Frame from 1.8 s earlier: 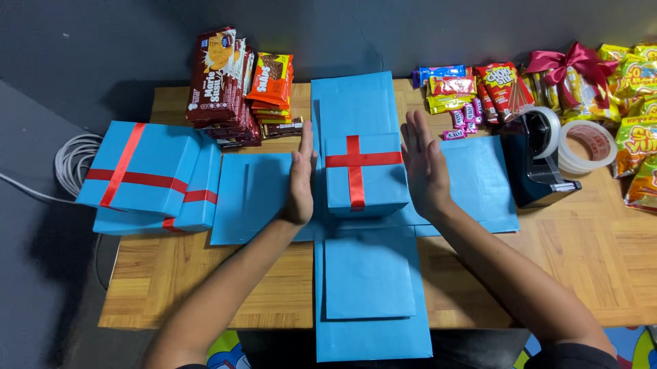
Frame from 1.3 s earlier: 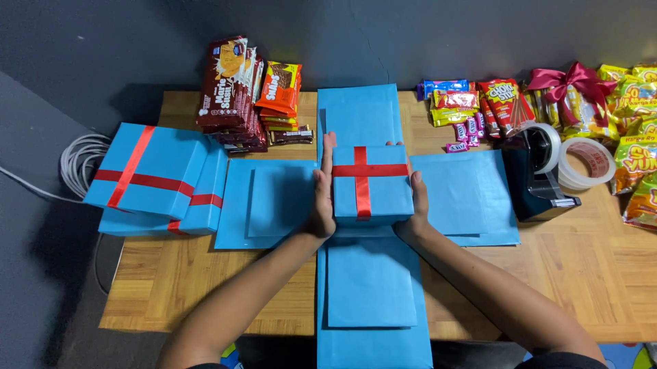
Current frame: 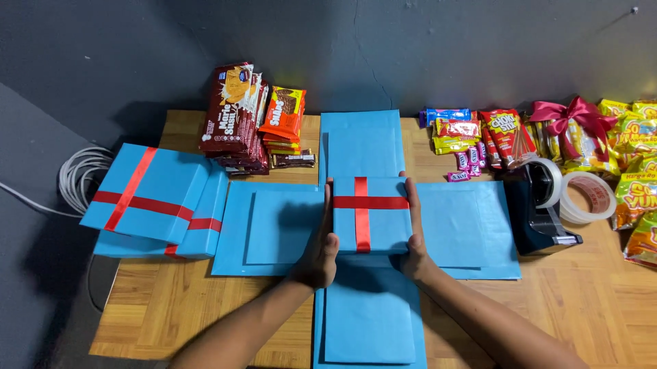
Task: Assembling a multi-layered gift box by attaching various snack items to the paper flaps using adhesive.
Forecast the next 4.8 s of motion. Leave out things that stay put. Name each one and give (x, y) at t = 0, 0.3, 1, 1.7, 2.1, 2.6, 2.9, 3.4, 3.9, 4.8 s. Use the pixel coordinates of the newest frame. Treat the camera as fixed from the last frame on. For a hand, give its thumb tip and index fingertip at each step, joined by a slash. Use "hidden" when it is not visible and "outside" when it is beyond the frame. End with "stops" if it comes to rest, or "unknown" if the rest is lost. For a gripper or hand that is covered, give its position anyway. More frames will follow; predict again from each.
orange and yellow Snaps packet: (283, 112) (283, 112) (283, 112) (283, 112) (283, 112) (283, 112) (283, 112) (288, 100) (336, 108) (376, 152)
left hand: (333, 230)/(328, 182) (342, 231)/(334, 184) (341, 234)/(328, 178) (323, 230)/(337, 201) (324, 226)/(339, 199) (325, 251)/(337, 201) (295, 147)/(309, 133) (297, 123)/(287, 103) (343, 125)/(327, 89) (359, 158)/(355, 148)
right hand: (420, 242)/(412, 180) (416, 249)/(411, 185) (409, 259)/(413, 174) (383, 267)/(397, 202) (381, 263)/(397, 204) (382, 264)/(397, 205) (383, 263)/(396, 204) (389, 264)/(396, 203) (430, 248)/(417, 178) (388, 152)/(391, 145)

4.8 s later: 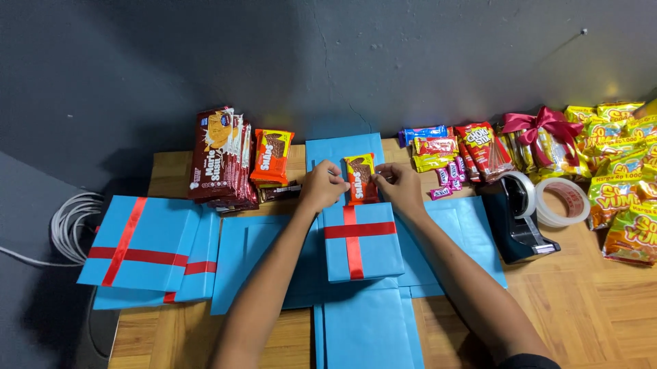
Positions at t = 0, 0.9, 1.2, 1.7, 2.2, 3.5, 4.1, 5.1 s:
orange and yellow Snaps packet: (271, 156) (276, 151) (276, 151) (325, 178) (334, 180) stops
left hand: (345, 187)/(340, 176) (295, 150)/(281, 128) (294, 157)/(280, 131) (338, 180)/(326, 159) (342, 175)/(325, 161) (340, 190)/(322, 168) stops

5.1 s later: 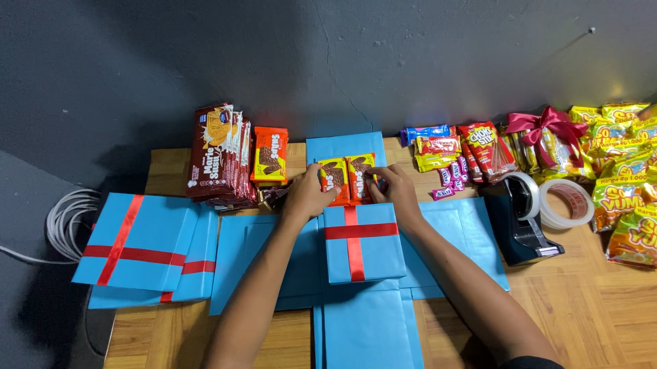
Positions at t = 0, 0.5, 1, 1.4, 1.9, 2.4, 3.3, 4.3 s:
left hand: (338, 190)/(320, 169) (340, 190)/(321, 169) (338, 189)/(321, 169) (343, 194)/(320, 167) (345, 200)/(320, 168) (343, 195)/(320, 168) (330, 190)/(316, 170) (319, 235)/(320, 226)
right hand: (369, 181)/(367, 172) (364, 190)/(354, 177) (361, 189)/(355, 182) (359, 193)/(363, 184) (354, 200)/(361, 182) (358, 191)/(359, 176) (364, 183)/(368, 170) (557, 230)/(556, 238)

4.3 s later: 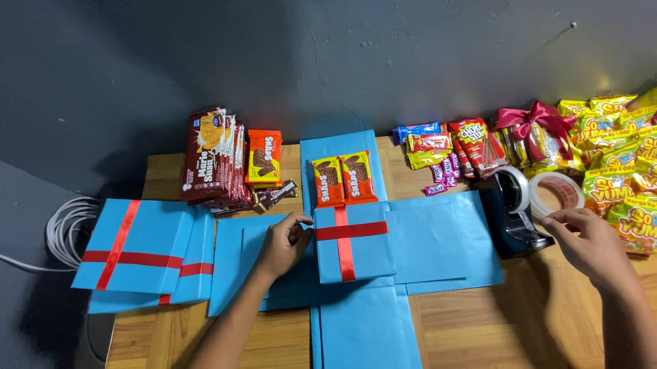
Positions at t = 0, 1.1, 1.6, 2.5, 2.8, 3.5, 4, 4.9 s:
piece of clear tape: (540, 219) (541, 239) (542, 245) (540, 268) (488, 244) (339, 161) stops
left hand: (313, 233)/(314, 224) (315, 234)/(313, 223) (315, 234)/(314, 225) (308, 228)/(312, 222) (305, 192)/(309, 186) (337, 162)/(341, 160) (333, 160)/(337, 162) (332, 163)/(331, 168)
right hand: (546, 220)/(546, 228) (547, 233)/(544, 237) (555, 248)/(545, 251) (543, 264)/(542, 276) (511, 241)/(492, 251) (344, 131)/(342, 168) (347, 125)/(342, 159) (348, 162)/(347, 162)

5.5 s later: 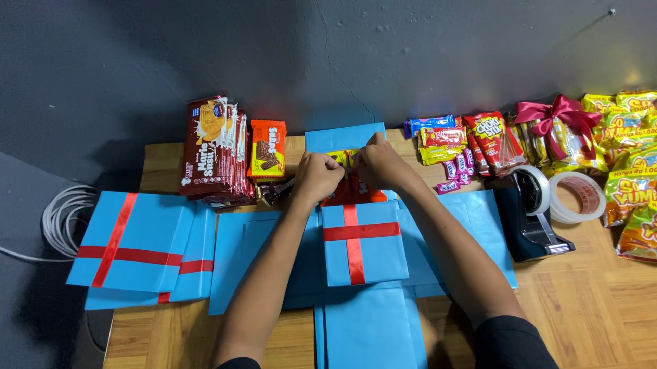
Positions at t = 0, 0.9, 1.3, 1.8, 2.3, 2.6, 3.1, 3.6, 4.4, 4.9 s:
left hand: (341, 169)/(342, 173) (338, 173)/(342, 175) (337, 174)/(334, 171) (341, 174)/(333, 166) (336, 175)/(331, 168) (317, 175)/(315, 167) (331, 189)/(313, 170) (347, 190)/(326, 169) (345, 193)/(334, 169) (345, 189)/(336, 171)
right hand: (362, 169)/(361, 171) (360, 171)/(362, 177) (361, 172)/(360, 170) (361, 166)/(362, 147) (363, 169)/(362, 145) (379, 163)/(379, 156) (376, 181)/(383, 174) (376, 185)/(378, 177) (369, 185)/(370, 170) (365, 184)/(367, 171)

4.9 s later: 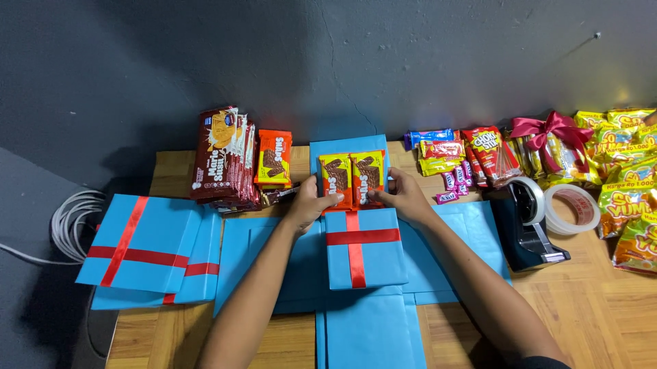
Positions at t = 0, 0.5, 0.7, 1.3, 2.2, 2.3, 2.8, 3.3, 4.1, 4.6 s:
left hand: (348, 197)/(339, 180) (347, 199)/(337, 181) (345, 199)/(331, 183) (344, 190)/(325, 182) (344, 201)/(339, 180) (344, 203)/(339, 180) (334, 199)/(334, 179) (324, 188)/(328, 168) (324, 194)/(322, 192) (333, 199)/(331, 196)
right hand: (367, 192)/(369, 180) (369, 192)/(371, 177) (369, 194)/(379, 172) (367, 191)/(381, 170) (369, 195)/(371, 174) (370, 196)/(371, 174) (369, 195)/(371, 175) (370, 185)/(374, 168) (369, 178)/(362, 169) (491, 182)/(490, 180)

